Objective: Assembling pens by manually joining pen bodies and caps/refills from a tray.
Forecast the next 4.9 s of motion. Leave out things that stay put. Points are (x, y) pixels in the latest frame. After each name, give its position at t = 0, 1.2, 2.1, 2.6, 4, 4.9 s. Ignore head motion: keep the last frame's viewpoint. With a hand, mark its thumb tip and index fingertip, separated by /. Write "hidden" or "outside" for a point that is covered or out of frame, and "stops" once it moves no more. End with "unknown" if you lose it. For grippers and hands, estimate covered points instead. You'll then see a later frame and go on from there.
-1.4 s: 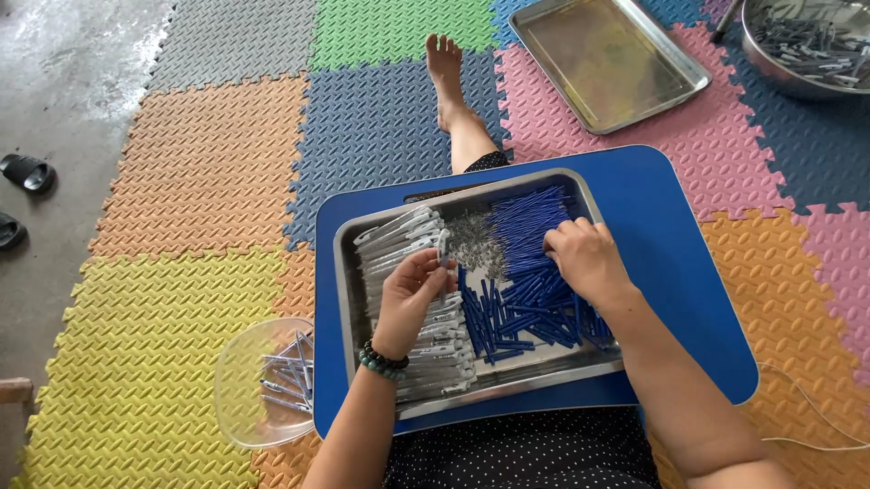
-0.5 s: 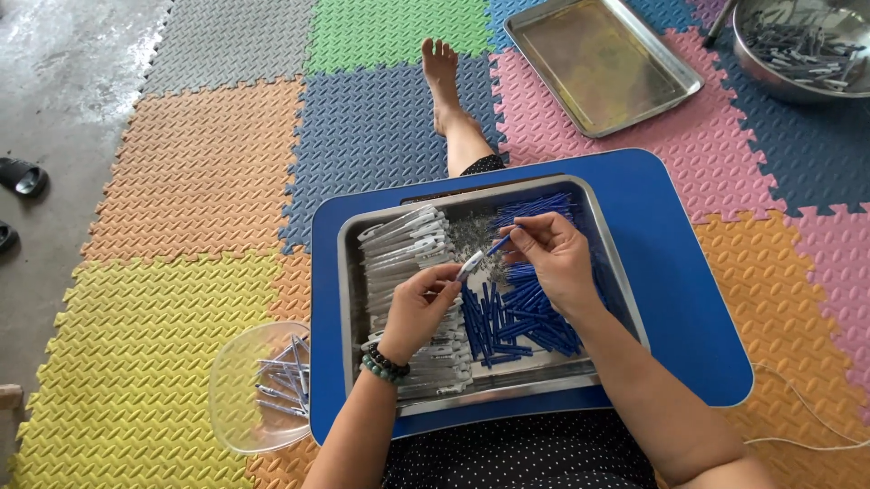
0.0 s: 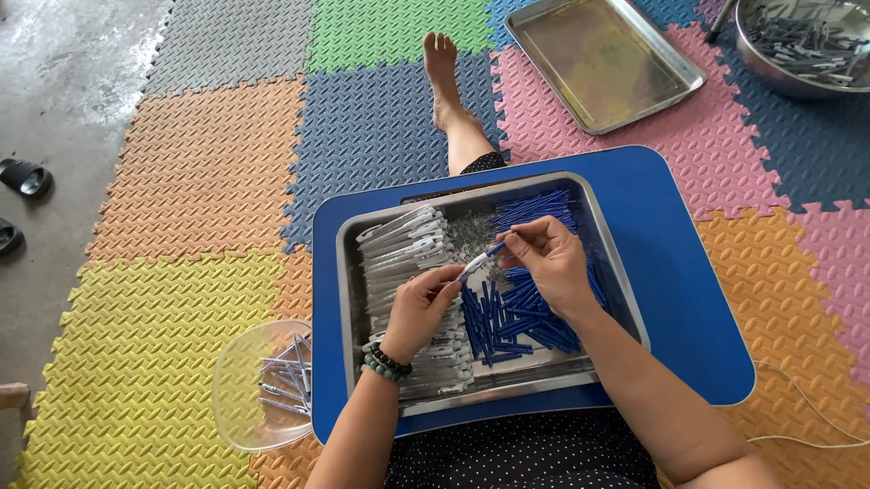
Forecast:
left hand: (457, 282)/(462, 267) (453, 281)/(457, 273) (462, 290)/(466, 281) (460, 288)/(467, 279) (335, 299)/(337, 284) (457, 284)/(460, 271)
right hand: (511, 236)/(515, 228) (499, 252)/(497, 265) (495, 258)/(508, 287) (495, 259)/(505, 286) (497, 287)/(499, 281) (508, 245)/(512, 237)

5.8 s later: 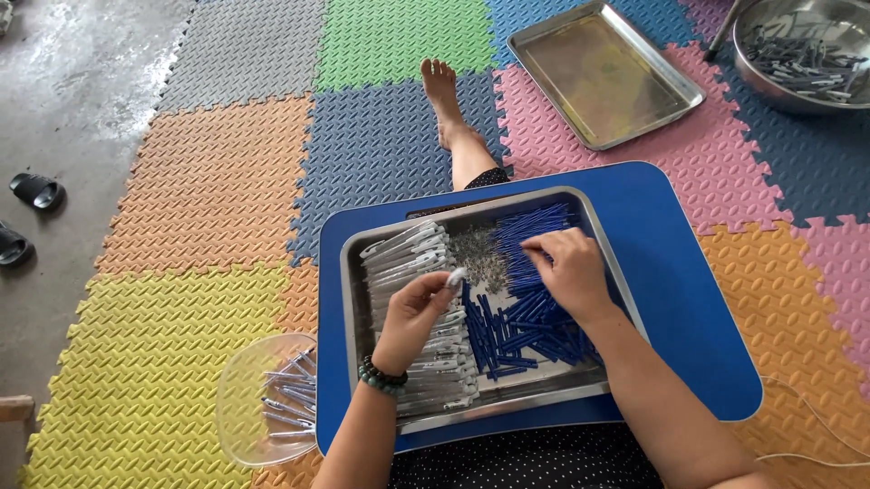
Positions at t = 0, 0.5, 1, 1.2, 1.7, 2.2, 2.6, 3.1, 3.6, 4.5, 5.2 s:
white pen barrel: (453, 280) (458, 275) (461, 275) (461, 274) (464, 280) (473, 288) (452, 273) (439, 268) (468, 278) (470, 277) (476, 275)
left hand: (452, 289)/(456, 276) (450, 288)/(454, 274) (452, 289)/(458, 275) (451, 287)/(456, 274) (454, 292)/(458, 279) (460, 299)/(465, 286) (446, 286)/(450, 267) (436, 277)/(437, 262) (457, 290)/(462, 277) (455, 290)/(460, 280) (452, 291)/(457, 284)
right hand: (528, 252)/(522, 249) (538, 274)/(540, 269) (535, 276)/(540, 271) (537, 261)/(539, 263) (507, 260)/(505, 259) (502, 267)/(501, 262) (511, 254)/(509, 218) (488, 308)/(497, 296) (509, 250)/(514, 237) (503, 258)/(506, 261) (502, 259)/(501, 267)

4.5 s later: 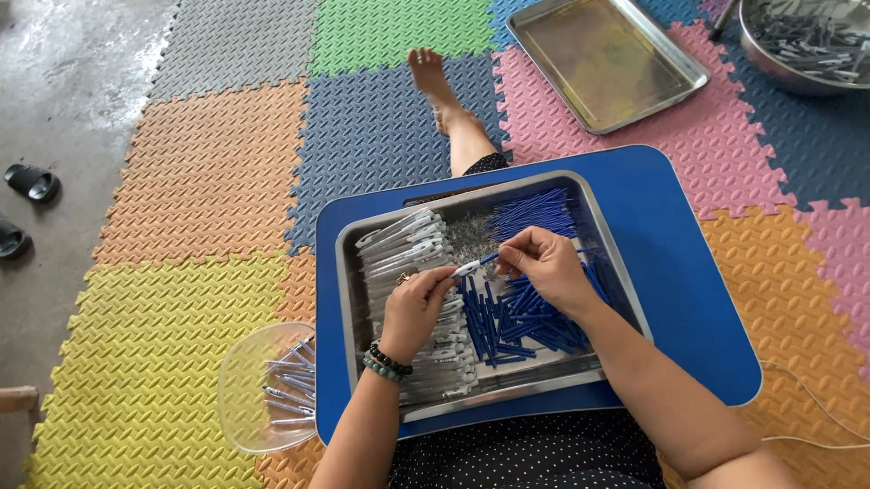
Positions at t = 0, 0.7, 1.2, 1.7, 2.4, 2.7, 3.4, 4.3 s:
white pen barrel: (465, 269) (471, 267) (473, 269) (475, 271) (362, 269) (276, 361) hidden hidden
left hand: (450, 282)/(455, 272) (447, 283)/(452, 276) (450, 283)/(455, 277) (452, 285)/(455, 278) (357, 282)/(363, 271) (267, 384)/(272, 380) (410, 265)/(415, 246) (485, 275)/(476, 262)
right hand: (498, 249)/(501, 252) (497, 250)/(497, 258) (497, 254)/(496, 266) (492, 249)/(502, 276) (501, 256)/(502, 257) (497, 277)/(490, 274) (496, 275)/(493, 263) (494, 264)/(489, 248)

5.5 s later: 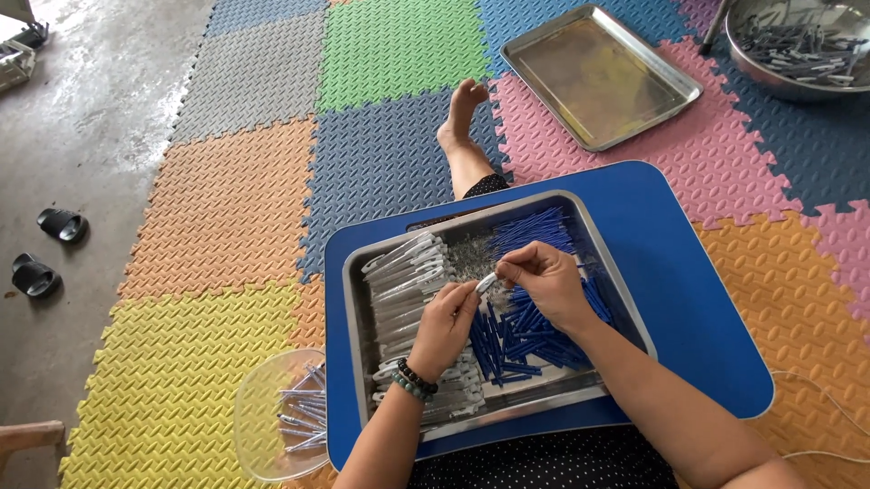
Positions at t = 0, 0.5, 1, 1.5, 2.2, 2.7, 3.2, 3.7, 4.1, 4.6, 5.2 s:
white pen barrel: (484, 284) (476, 281) (470, 279) (468, 280) (489, 290) (430, 270) (426, 261) (463, 276) (468, 278) (476, 286) (480, 285)
thin blue ink refill: hidden hidden hidden (527, 262) (518, 277) hidden hidden hidden hidden hidden hidden
left hand: (473, 293)/(483, 284) (468, 293)/(475, 280) (464, 292)/(466, 274) (458, 292)/(461, 276) (475, 304)/(483, 288) (427, 281)/(432, 271) (424, 276)/(423, 261) (453, 292)/(460, 277) (452, 292)/(461, 278) (459, 298)/(470, 286) (466, 302)/(473, 291)
right hand: (499, 266)/(504, 262) (505, 268)/(504, 265) (550, 270)/(564, 270) (538, 259)/(535, 258) (533, 264)/(524, 261) (537, 332)/(533, 322) (532, 340)/(536, 332) (497, 274)/(492, 262) (506, 273)/(500, 264) (511, 266)/(510, 256) (510, 267)/(501, 258)

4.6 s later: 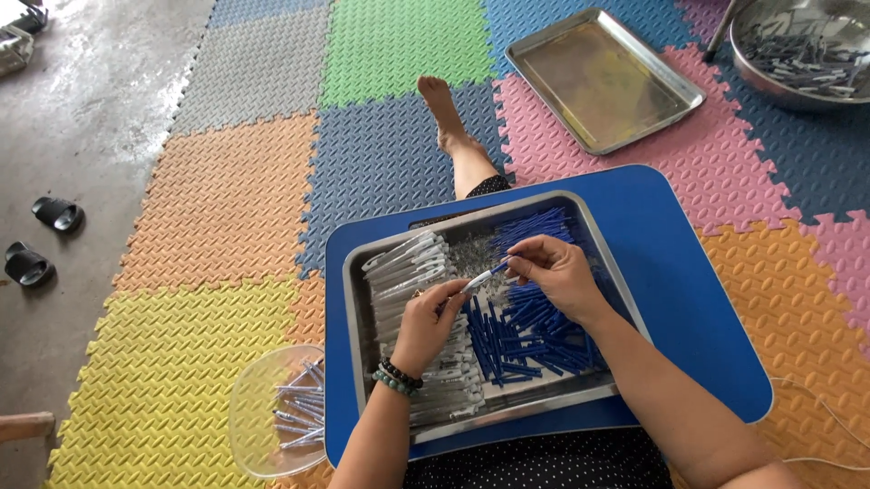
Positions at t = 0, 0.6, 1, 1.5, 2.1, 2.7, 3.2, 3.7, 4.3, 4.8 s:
white pen barrel: (476, 281) (480, 280) (483, 278) (485, 278) (488, 277) (284, 325) hidden hidden hidden hidden
left hand: (459, 293)/(470, 281) (466, 297)/(473, 286) (461, 296)/(466, 288) (467, 297)/(469, 291) (467, 297)/(475, 296) (284, 354)/(285, 353) (304, 345)/(298, 334) (426, 288)/(425, 259) (433, 290)/(425, 275) (435, 281)/(440, 252)
right hand: (511, 262)/(510, 252) (510, 263)/(502, 254) (517, 256)/(507, 249) (508, 263)/(499, 260) (514, 263)/(502, 255) (502, 291)/(500, 282) (509, 285)/(510, 286) (510, 290)/(497, 279) (504, 289)/(496, 281) (514, 274)/(504, 261)

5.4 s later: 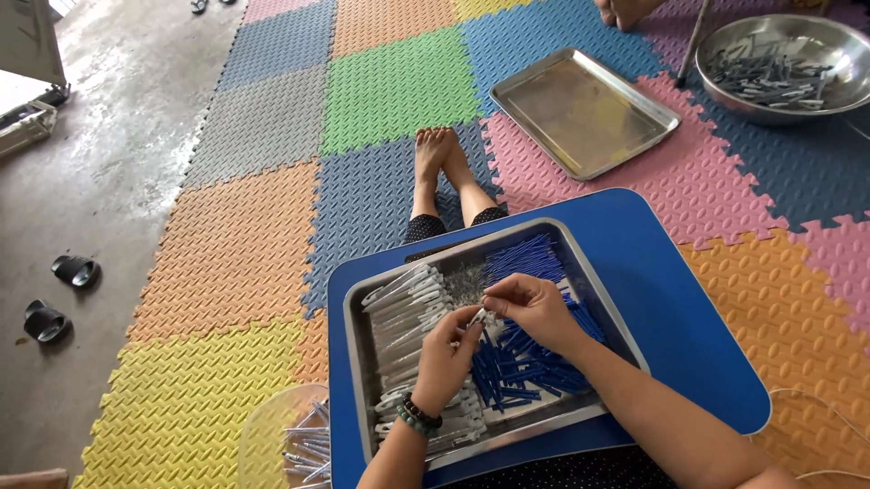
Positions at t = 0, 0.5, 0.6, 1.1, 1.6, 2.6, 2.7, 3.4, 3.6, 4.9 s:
white pen barrel: (477, 316) (471, 316) (468, 310) (441, 300) (441, 297) (461, 310) (464, 312) (461, 306) (440, 300) (444, 302)
left hand: (480, 330)/(481, 310) (476, 328)/(477, 316) (465, 321)/(471, 312) (438, 316)/(442, 294) (437, 315)/(436, 290) (451, 327)/(456, 310) (455, 329)/(458, 313) (452, 325)/(457, 307) (437, 317)/(438, 298) (442, 322)/(443, 303)
right hand: (488, 306)/(486, 298) (482, 312)/(478, 304) (478, 305)/(476, 298) (542, 288)/(536, 286) (538, 295)/(545, 290) (529, 284)/(526, 279) (530, 284)/(527, 278) (485, 301)/(469, 268) (504, 361)/(498, 350) (505, 302)/(499, 299)

